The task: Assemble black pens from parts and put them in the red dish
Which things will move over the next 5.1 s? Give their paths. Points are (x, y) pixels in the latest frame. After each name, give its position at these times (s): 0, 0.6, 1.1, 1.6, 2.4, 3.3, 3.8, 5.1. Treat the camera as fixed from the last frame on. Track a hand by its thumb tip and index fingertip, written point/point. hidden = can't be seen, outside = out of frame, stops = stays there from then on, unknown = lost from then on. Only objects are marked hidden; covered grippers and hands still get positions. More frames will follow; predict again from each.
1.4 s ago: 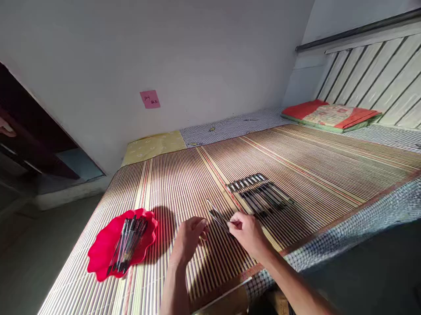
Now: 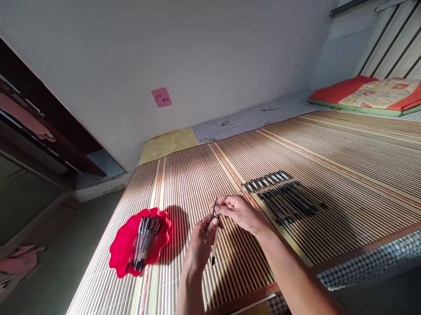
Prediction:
clear pen barrel with black grip: (214, 243) (219, 218) (219, 219) (221, 219) (213, 234) (219, 239) (218, 240) (220, 231)
thin black pen refill: (214, 210) (242, 189) (235, 194) (234, 198) hidden hidden hidden hidden
left hand: (220, 218)/(221, 230) (221, 219)/(226, 224) (219, 220)/(226, 222) (222, 219)/(226, 220) (215, 216)/(218, 223) (220, 220)/(222, 225) (220, 221)/(220, 226) (225, 221)/(217, 228)
right hand: (213, 206)/(214, 209) (248, 177)/(244, 180) (240, 181)/(236, 186) (235, 187)/(232, 193) (209, 206)/(206, 211) (213, 204)/(211, 209) (214, 209)/(212, 214) (218, 194)/(217, 200)

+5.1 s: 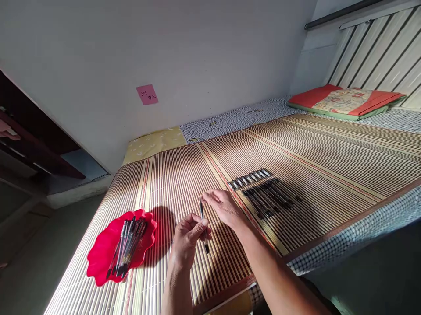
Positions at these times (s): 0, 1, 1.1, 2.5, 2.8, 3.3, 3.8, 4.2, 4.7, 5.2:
clear pen barrel with black grip: (205, 228) (197, 224) (198, 224) (200, 220) (185, 221) (125, 247) hidden hidden hidden hidden
clear and black pen cap: (234, 186) (220, 208) (219, 210) (199, 207) (185, 210) hidden hidden hidden hidden hidden
clear pen barrel with black grip: hidden hidden hidden hidden hidden hidden (253, 205) (253, 205) (251, 199) (230, 212)
left hand: (209, 219)/(202, 226) (201, 215)/(198, 223) (202, 215)/(199, 223) (204, 219)/(202, 226) (185, 219)/(185, 223) (117, 244)/(120, 244) (123, 231)/(119, 242) (172, 214)/(171, 214) (179, 215)/(178, 216) (198, 216)/(197, 219)

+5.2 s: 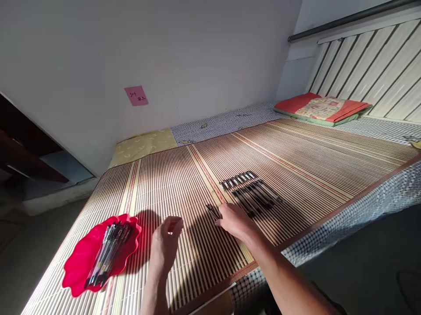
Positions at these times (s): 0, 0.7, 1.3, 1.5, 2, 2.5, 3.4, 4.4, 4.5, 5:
clear pen barrel with black grip: (216, 214) (201, 219) (196, 219) (189, 219) (187, 220) (191, 221) (195, 222) (196, 224) stops
thin black pen refill: (218, 213) (203, 216) (200, 215) (194, 217) (196, 204) (201, 211) (211, 194) hidden hidden hidden
left hand: (183, 220)/(183, 223) (201, 219)/(197, 223) (198, 218)/(196, 218) (191, 215)/(194, 218) (196, 218)/(197, 225) (202, 221)/(201, 227) (196, 217)/(207, 212) (198, 218)/(208, 222) (197, 218)/(207, 223) (199, 220)/(209, 226)
right hand: (217, 224)/(221, 222) (205, 227)/(205, 223) (200, 224)/(204, 224) (191, 226)/(197, 227) (188, 211)/(195, 214) (198, 196)/(198, 201) (223, 177)/(221, 179) (204, 197)/(198, 198) (205, 196)/(198, 197) (195, 207)/(200, 209)

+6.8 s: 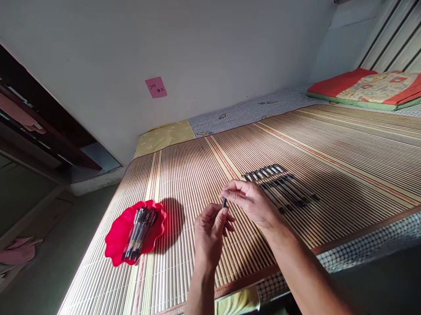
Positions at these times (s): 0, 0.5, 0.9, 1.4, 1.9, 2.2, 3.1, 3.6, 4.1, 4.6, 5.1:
clear pen barrel with black grip: (222, 213) (218, 213) (187, 215) (197, 214) (209, 210) (212, 208) (213, 210) (210, 215) (144, 219) (137, 230) hidden
clear and black pen cap: (248, 177) (248, 177) (248, 177) (233, 197) (224, 201) (229, 180) (213, 198) (209, 201) (139, 211) hidden hidden
left hand: (230, 206)/(230, 215) (224, 206)/(224, 209) (188, 201)/(188, 206) (199, 201)/(201, 206) (211, 203)/(212, 209) (215, 204)/(216, 210) (217, 206)/(218, 213) (219, 206)/(217, 211) (147, 218)/(150, 219) (129, 232)/(134, 228) (142, 214)/(140, 209)
right hand: (220, 192)/(224, 195) (218, 190)/(220, 195) (231, 193)/(232, 184) (239, 196)/(236, 195) (229, 200)/(228, 203) (230, 179)/(229, 175) (217, 191)/(212, 193) (216, 194)/(213, 197) (213, 200)/(212, 199) (211, 202)/(210, 203) (202, 219)/(199, 219)

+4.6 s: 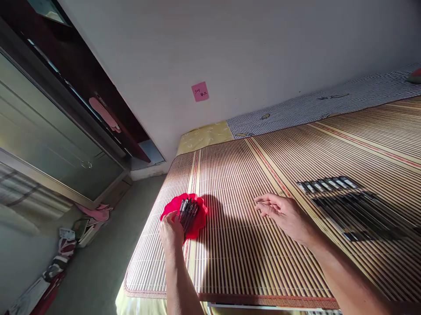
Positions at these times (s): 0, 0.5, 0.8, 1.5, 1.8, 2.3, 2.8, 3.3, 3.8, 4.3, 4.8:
clear pen barrel with black grip: (331, 220) (331, 220) (331, 220) (331, 220) (331, 220) (331, 220) (331, 220) (331, 220) (310, 213) (295, 212) (305, 205)
thin black pen refill: hidden hidden hidden hidden hidden (328, 208) (318, 211) (295, 206) (280, 203) (261, 197) (268, 195)
left hand: (176, 215)/(179, 213) (189, 202)/(187, 198) (228, 200)/(222, 194) (233, 203)/(228, 200) (233, 203)/(229, 200) (235, 205)/(231, 202) (236, 204)/(232, 202) (236, 204)/(233, 202) (255, 207)/(254, 206) (258, 204)/(260, 205) (273, 211)/(268, 218)
right hand: (257, 204)/(254, 205) (246, 219)/(242, 219) (314, 201)/(301, 203) (339, 212)/(332, 219) (326, 215)/(322, 219) (341, 209)/(332, 214) (319, 212)/(322, 216) (301, 206)/(295, 206) (287, 212)/(287, 214) (266, 201)/(261, 211) (270, 193)/(262, 199)

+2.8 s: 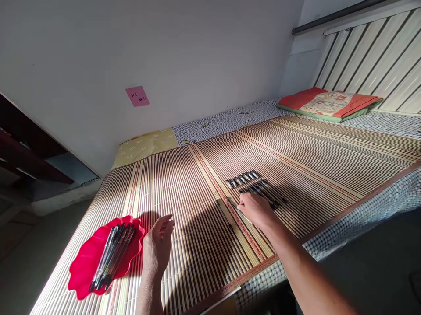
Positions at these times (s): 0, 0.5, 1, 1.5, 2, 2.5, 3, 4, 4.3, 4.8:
clear pen barrel with black grip: (224, 215) (224, 215) (213, 218) (163, 238) (155, 234) (175, 232) (181, 232) (178, 236) (177, 239) (180, 242)
thin black pen refill: (239, 205) (224, 205) (214, 205) (193, 206) (196, 204) (208, 209) (221, 189) (207, 207) hidden hidden
left hand: (172, 220)/(172, 217) (172, 219)/(173, 217) (189, 218)/(191, 216) (188, 214)/(194, 214) (199, 218)/(199, 226) (209, 223)/(208, 228) (199, 216)/(208, 211) (205, 218)/(213, 214) (203, 217)/(213, 215) (208, 220)/(219, 218)
right hand: (239, 205)/(241, 208) (228, 204)/(224, 205) (219, 212)/(219, 214) (197, 209)/(194, 220) (194, 203)/(192, 208) (206, 194)/(206, 200) (233, 174)/(231, 176) (207, 200)/(206, 202) (210, 196)/(203, 198) (202, 207)/(209, 209)

